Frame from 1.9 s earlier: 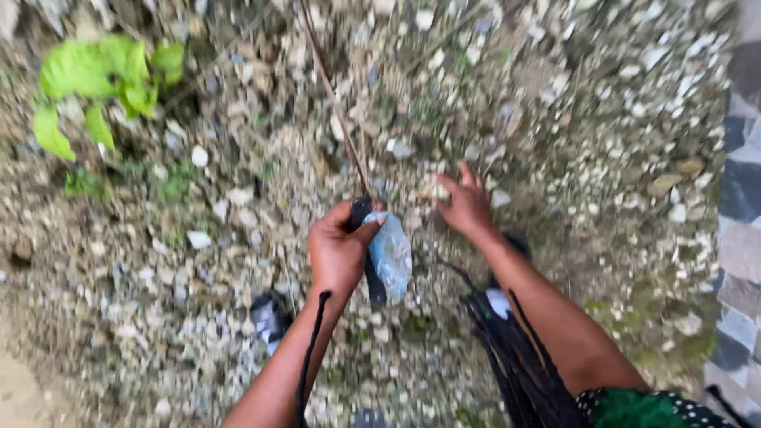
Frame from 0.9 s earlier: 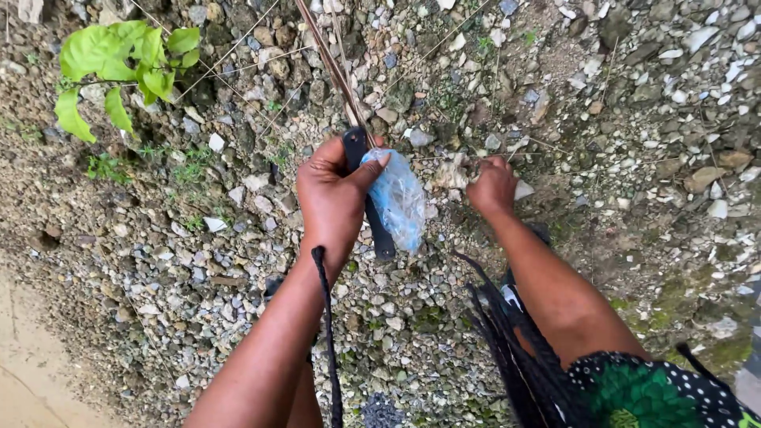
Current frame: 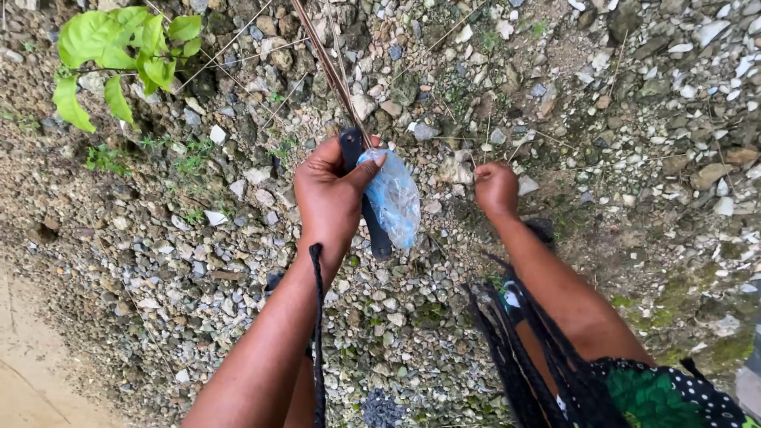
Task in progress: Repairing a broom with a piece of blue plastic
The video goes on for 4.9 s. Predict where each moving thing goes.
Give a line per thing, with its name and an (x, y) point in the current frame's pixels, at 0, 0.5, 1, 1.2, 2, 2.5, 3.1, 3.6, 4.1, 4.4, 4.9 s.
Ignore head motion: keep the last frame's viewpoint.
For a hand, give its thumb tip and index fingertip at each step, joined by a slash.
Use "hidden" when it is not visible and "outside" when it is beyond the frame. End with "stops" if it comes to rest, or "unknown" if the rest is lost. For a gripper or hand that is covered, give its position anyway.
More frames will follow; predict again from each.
bundle of thin broom sticks: (329, 71) (301, 60) (226, 57) (214, 44) (175, 40) (199, 80) (166, 121) (173, 132) (193, 139) (211, 128) (215, 118)
piece of blue plastic: (394, 197) (362, 173) (316, 169) (305, 159) (293, 168) (308, 202) (282, 226) (276, 229) (306, 225) (327, 216) (336, 208)
black rubber strap: (366, 196) (334, 169) (284, 159) (274, 152) (263, 168) (281, 199) (256, 227) (254, 233) (277, 232) (302, 223) (312, 215)
left hand: (380, 160)/(373, 142) (350, 134)/(343, 114) (298, 127)/(283, 105) (284, 112)/(275, 103) (269, 126)/(261, 118) (287, 162)/(279, 151) (262, 191)/(253, 184) (256, 196)/(252, 187) (287, 204)/(285, 195) (311, 192)/(307, 182) (318, 186)/(316, 175)
right hand: (480, 176)/(477, 170) (362, 134)/(360, 108) (318, 131)/(308, 121) (317, 119)/(304, 105) (427, 89)/(422, 79) (281, 151)/(275, 136) (270, 188)/(259, 171) (265, 231)/(261, 205) (298, 217)/(294, 206) (463, 160)/(479, 141) (501, 181)/(511, 145)

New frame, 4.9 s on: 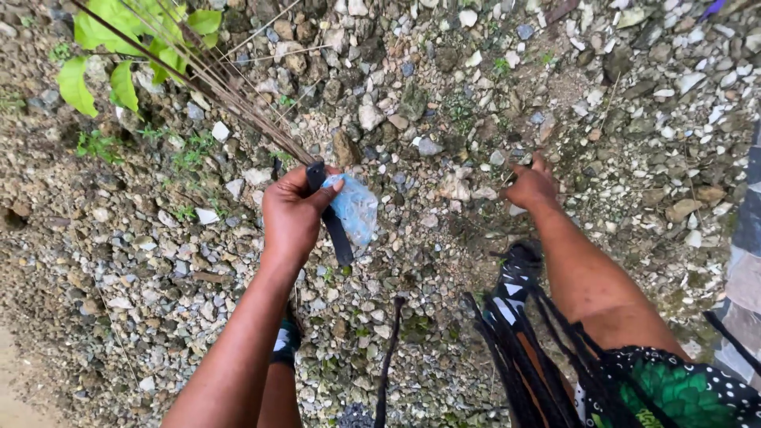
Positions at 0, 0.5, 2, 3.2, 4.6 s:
bundle of thin broom sticks: (244, 109) (206, 128) outside outside outside
piece of blue plastic: (354, 209) (322, 217) (73, 190) (106, 110) (50, 11)
black rubber strap: (329, 214) (299, 226) (49, 210) (83, 126) (25, 28)
left hand: (338, 186)/(337, 175) (306, 195)/(304, 185) (30, 155)/(29, 149) (87, 84)/(89, 78) outside
right hand: (500, 196)/(510, 162) (501, 181)/(497, 177) (160, 131)/(157, 108) (259, 81)/(246, 47) (246, 95)/(248, 78)

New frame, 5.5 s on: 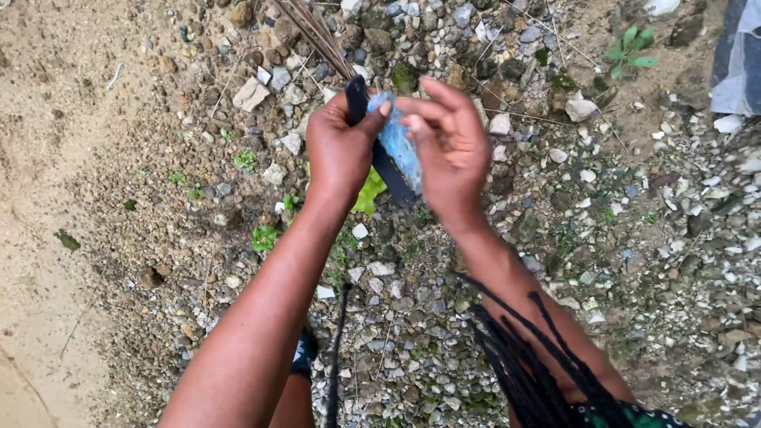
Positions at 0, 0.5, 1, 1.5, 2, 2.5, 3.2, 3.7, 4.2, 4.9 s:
bundle of thin broom sticks: (319, 42) (300, 51) (281, 46) (275, 46) (271, 48) (273, 56) (270, 68) (303, 53) (277, 60) (254, 82)
piece of blue plastic: (401, 145) (373, 122) (369, 137) (366, 129) (366, 137) (365, 145) (362, 155) (356, 151) (348, 154) (340, 169)
black rubber strap: (378, 149) (363, 150) (343, 150) (338, 145) (340, 149) (339, 156) (337, 167) (338, 155) (330, 165) (321, 181)
thin broom stick: hidden hidden (429, 140) (429, 140) (429, 140) (428, 130) (426, 117) hidden hidden hidden
left hand: (388, 106)/(386, 104) (373, 102)/(374, 94) (349, 96)/(353, 98) (346, 91)/(350, 90) (345, 100)/(349, 100) (345, 108)/(350, 107) (342, 120)/(346, 119) (350, 105)/(352, 103) (334, 113)/(339, 117) (321, 131)/(328, 135)
right hand: (413, 118)/(422, 88) (383, 124)/(376, 104) (449, 126)/(455, 110) (491, 158)/(492, 130) (494, 163)/(495, 130) (439, 167)/(419, 165) (460, 160)/(451, 159) (363, 131)/(357, 114) (405, 128)/(412, 100) (392, 126)/(389, 114)

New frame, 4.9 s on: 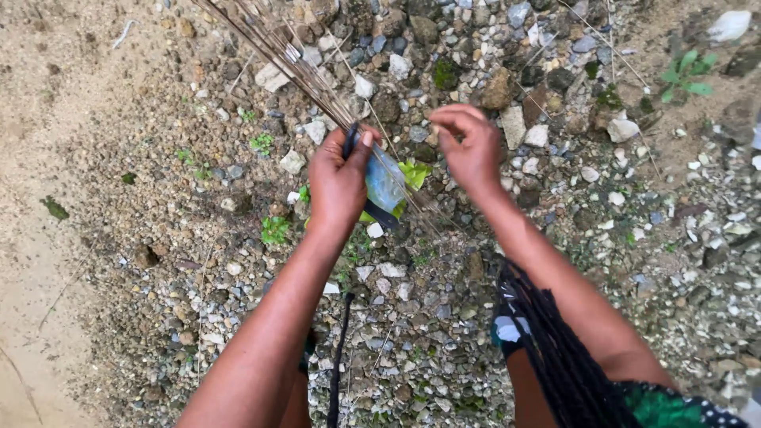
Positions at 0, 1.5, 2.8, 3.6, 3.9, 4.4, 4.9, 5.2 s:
bundle of thin broom sticks: (303, 74) (242, 98) (15, 387) hidden hidden hidden hidden hidden
piece of blue plastic: (384, 180) (337, 194) outside hidden hidden hidden hidden hidden
black rubber strap: (363, 190) (319, 208) outside hidden hidden hidden hidden hidden
left hand: (369, 137)/(375, 140) (319, 149)/(328, 151) outside/(285, 424) unknown
right hand: (436, 133)/(435, 120) (404, 150)/(394, 140) outside unknown

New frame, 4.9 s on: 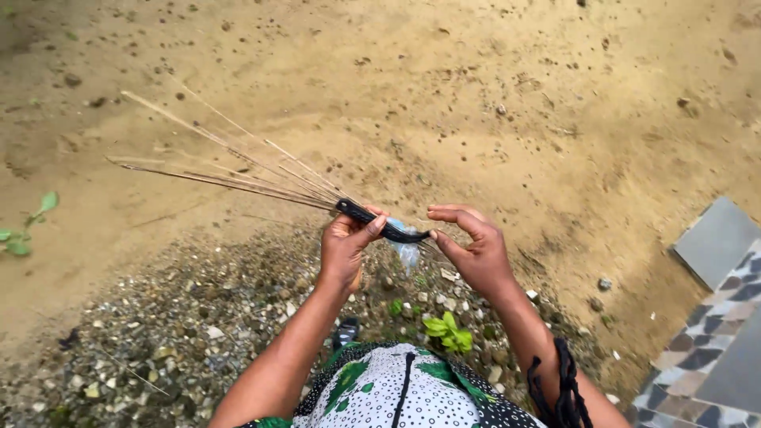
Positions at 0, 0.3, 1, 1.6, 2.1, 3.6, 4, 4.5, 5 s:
bundle of thin broom sticks: (276, 181) (222, 167) (234, 227) (148, 361) outside outside outside outside outside
piece of blue plastic: (404, 245) (365, 218) (391, 242) (336, 296) (205, 352) (146, 418) outside outside outside
black rubber strap: (380, 225) (335, 198) (367, 228) (302, 297) (124, 361) outside outside outside outside
left hand: (379, 221)/(377, 213) (338, 196)/(335, 188) (376, 237)/(361, 219) (316, 300)/(299, 296) (155, 362)/(133, 352) outside outside outside outside
right hand: (433, 236)/(431, 216) (369, 220)/(369, 199) (406, 246)/(399, 227) (346, 302)/(328, 284) (179, 353)/(154, 341) (109, 420)/outside outside outside outside

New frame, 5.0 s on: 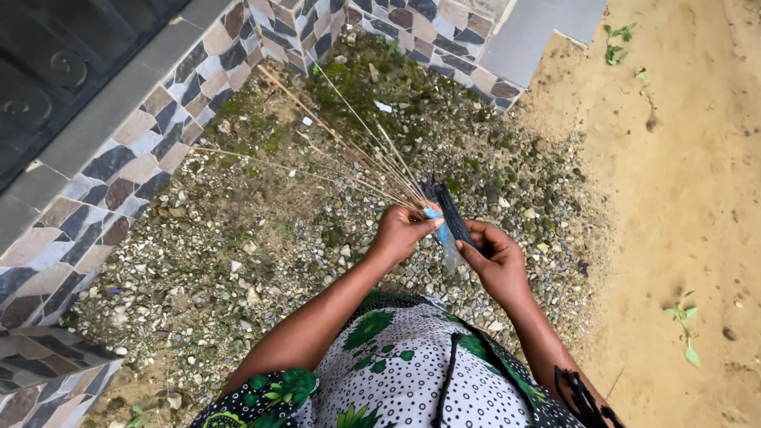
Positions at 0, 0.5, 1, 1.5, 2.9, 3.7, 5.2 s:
bundle of thin broom sticks: (375, 170) (361, 170) (388, 169) (346, 197) (263, 163) (377, 152) (368, 173)
piece of blue plastic: (445, 238) (437, 220) (467, 207) (426, 210) (351, 159) (428, 157) (411, 180)
black rubber strap: (453, 215) (439, 193) (466, 176) (453, 176) hidden hidden hidden
left hand: (439, 222)/(438, 213) (430, 208)/(428, 200) (460, 195)/(457, 187) (414, 201)/(410, 196) (341, 156)/(337, 152) (423, 154)/(421, 152) (407, 177)/(405, 176)
right hand: (459, 248)/(462, 226) (451, 225)/(448, 210) (482, 205)/(476, 197) (461, 187)/(455, 183) (405, 199)/(404, 200) (450, 208)/(451, 210) (418, 214)/(423, 208)

